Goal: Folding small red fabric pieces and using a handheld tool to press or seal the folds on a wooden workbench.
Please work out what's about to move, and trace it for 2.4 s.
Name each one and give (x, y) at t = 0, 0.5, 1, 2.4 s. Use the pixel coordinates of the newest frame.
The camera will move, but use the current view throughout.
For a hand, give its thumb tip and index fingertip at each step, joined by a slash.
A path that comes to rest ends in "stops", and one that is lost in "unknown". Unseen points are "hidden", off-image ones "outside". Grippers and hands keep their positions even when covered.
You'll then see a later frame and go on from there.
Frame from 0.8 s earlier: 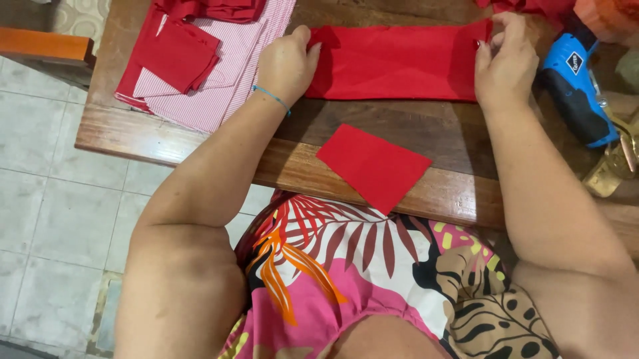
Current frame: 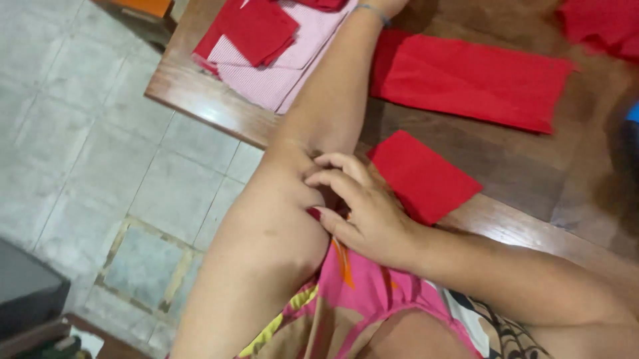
right hand: (318, 211)/(309, 185) (329, 255)/(317, 248) (314, 211)/(298, 205) (461, 114)/(453, 84)

